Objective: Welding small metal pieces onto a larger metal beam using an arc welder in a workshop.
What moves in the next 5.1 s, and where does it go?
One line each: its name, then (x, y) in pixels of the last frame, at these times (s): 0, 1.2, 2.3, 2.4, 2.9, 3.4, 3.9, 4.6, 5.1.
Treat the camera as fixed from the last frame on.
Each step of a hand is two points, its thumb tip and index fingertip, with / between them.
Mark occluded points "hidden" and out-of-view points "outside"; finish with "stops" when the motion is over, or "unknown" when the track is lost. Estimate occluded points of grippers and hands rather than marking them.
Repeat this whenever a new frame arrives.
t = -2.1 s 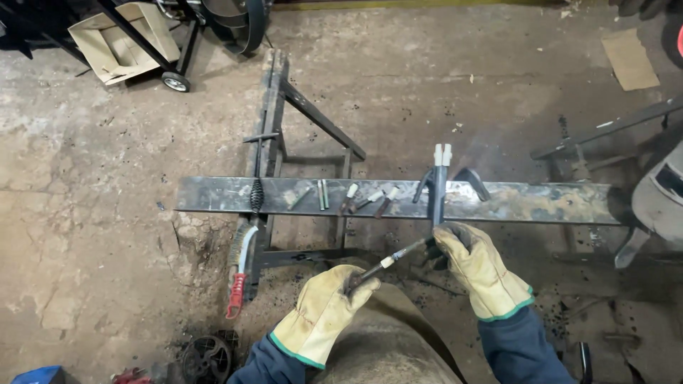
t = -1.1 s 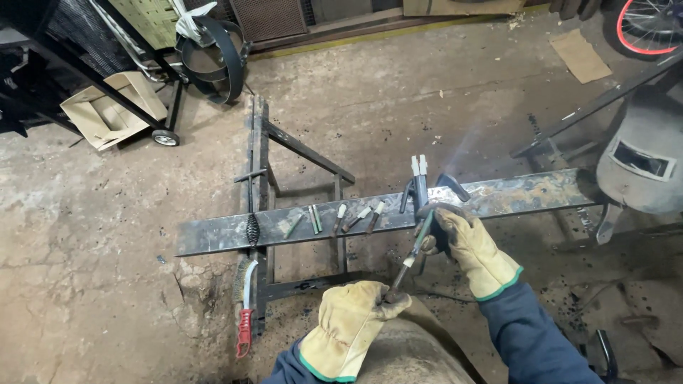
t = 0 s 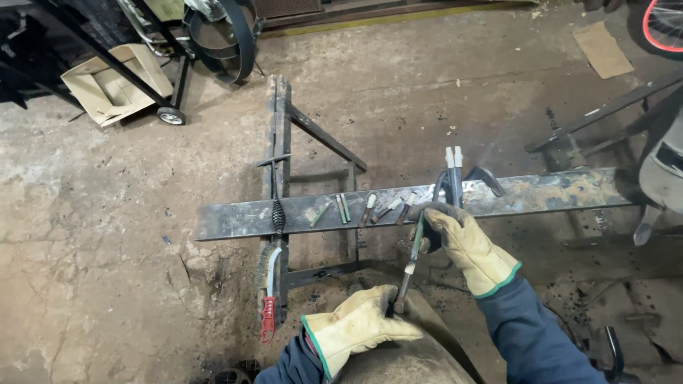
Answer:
welded metal rod with green end: (410, 267) (105, 310) outside outside outside outside outside outside outside
left hand: (410, 328)/(409, 309) (145, 321)/(147, 318) outside outside outside outside outside outside outside
right hand: (431, 210)/(418, 216) (276, 283)/(277, 282) outside outside outside outside outside outside outside

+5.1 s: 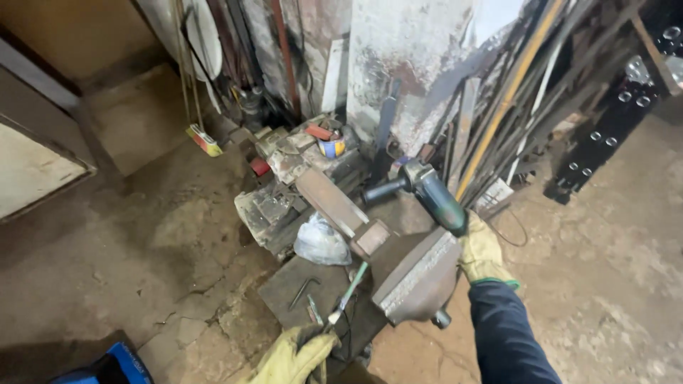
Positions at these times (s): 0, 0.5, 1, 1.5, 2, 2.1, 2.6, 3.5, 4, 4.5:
welded metal rod with green end: (339, 308) (374, 303) (378, 292) (373, 300) (374, 302) (372, 301) (385, 295) (386, 292) (393, 271) (384, 309)
steel bench vise handle: (452, 286) (457, 286) (461, 340) (492, 242) (476, 256) (505, 246) (434, 341) (439, 304) (438, 282) (415, 316)
left hand: (327, 339)/(330, 341) (353, 334)/(354, 344) (366, 316)/(362, 331) (361, 323)/(355, 341) (361, 324)/(358, 338) (360, 322)/(358, 337) (369, 321)/(364, 333) (365, 304)/(371, 327) (370, 273)/(396, 294) (335, 271)/(376, 308)
right hand: (460, 218)/(458, 208) (490, 241)/(475, 245) (464, 360)/(453, 338) (491, 253)/(482, 236) (469, 271)/(467, 261) (504, 251)/(504, 230) (503, 368)/(477, 352) (418, 298)/(400, 305) (427, 295)/(431, 294) (446, 267)/(464, 245)

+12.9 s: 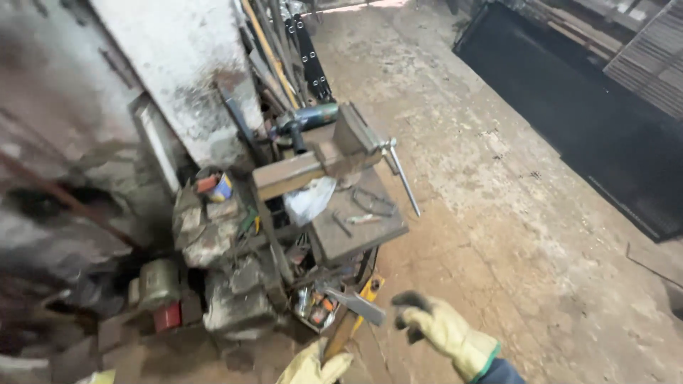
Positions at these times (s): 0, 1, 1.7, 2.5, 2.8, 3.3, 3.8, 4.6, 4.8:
wooden-handled hammer: (344, 329) (407, 224) (394, 224) (392, 226) (402, 219) (372, 227) (400, 224) (401, 230) (375, 230)
left hand: (347, 351)/(344, 341) (428, 222)/(425, 229) (415, 219)/(410, 224) (411, 219)/(410, 225) (419, 215)/(426, 227) (393, 219)/(399, 230) (421, 220)/(422, 230) (420, 226)/(418, 233) (396, 222)/(399, 233)
right hand: (405, 314)/(395, 308) (405, 140)/(409, 109) (404, 138)/(403, 110) (398, 142)/(403, 112) (419, 111)/(402, 109) (397, 141)/(402, 111) stops

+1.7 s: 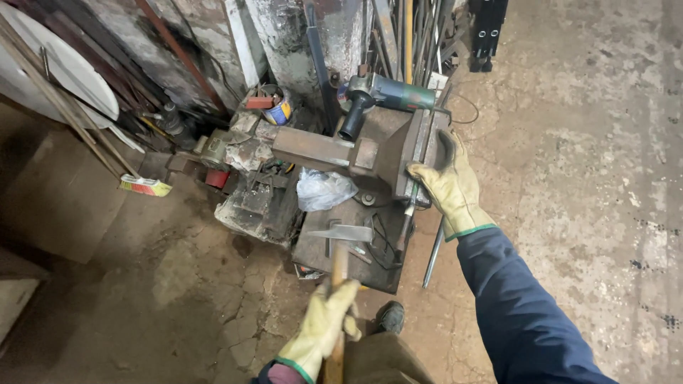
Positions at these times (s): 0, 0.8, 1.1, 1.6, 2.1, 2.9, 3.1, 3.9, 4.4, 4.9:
wooden-handled hammer: (339, 269) (337, 269) (355, 268) (312, 257) (350, 272) (348, 279) (312, 263) (322, 283) (317, 254) (346, 235)
steel bench vise handle: (435, 247) (435, 247) (435, 247) (435, 247) (435, 247) (435, 247) (435, 247) (435, 247) (435, 247) (471, 218)
left hand: (353, 283)/(352, 282) (351, 279)/(353, 283) (367, 279)/(369, 297) (328, 266)/(332, 281) (365, 287)/(364, 297) (360, 293)/(359, 298) (327, 272)/(330, 285) (334, 299)/(333, 306) (328, 256)/(329, 272) (359, 230)/(342, 242)
right hand: (407, 174)/(441, 132) (411, 172)/(445, 134) (456, 146)/(447, 130) (412, 171)/(446, 133) (405, 169)/(443, 130) (406, 173)/(445, 134) (408, 173)/(445, 134) (470, 184)/(467, 171) (478, 256)/(480, 250) (457, 256)/(459, 254)

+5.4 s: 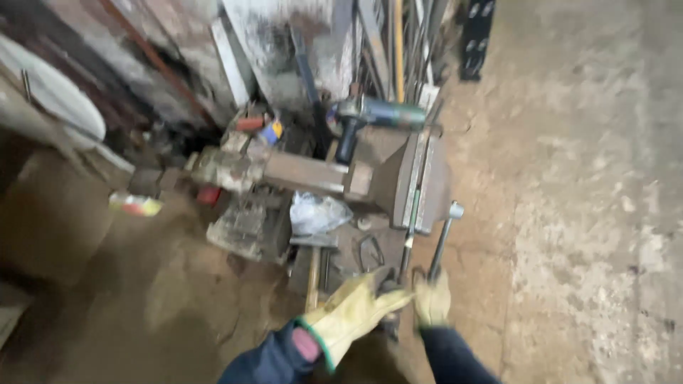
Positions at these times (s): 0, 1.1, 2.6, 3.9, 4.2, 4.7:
welded metal rod with green end: (410, 237) (399, 270) (365, 272) (378, 281) (391, 279) (322, 340)
steel bench vise handle: (442, 245) (414, 222) stops
left hand: (406, 297)/(398, 283) (385, 297)/(405, 325) (347, 250)/(396, 325) (383, 327)/(383, 324) (385, 330)/(381, 323) outside/(339, 382)
right hand: (425, 273)/(430, 268) (438, 250)/(408, 263) (375, 220)/(367, 222) (409, 241)/(381, 230) (421, 265)/(374, 253) (325, 368)/(318, 327)

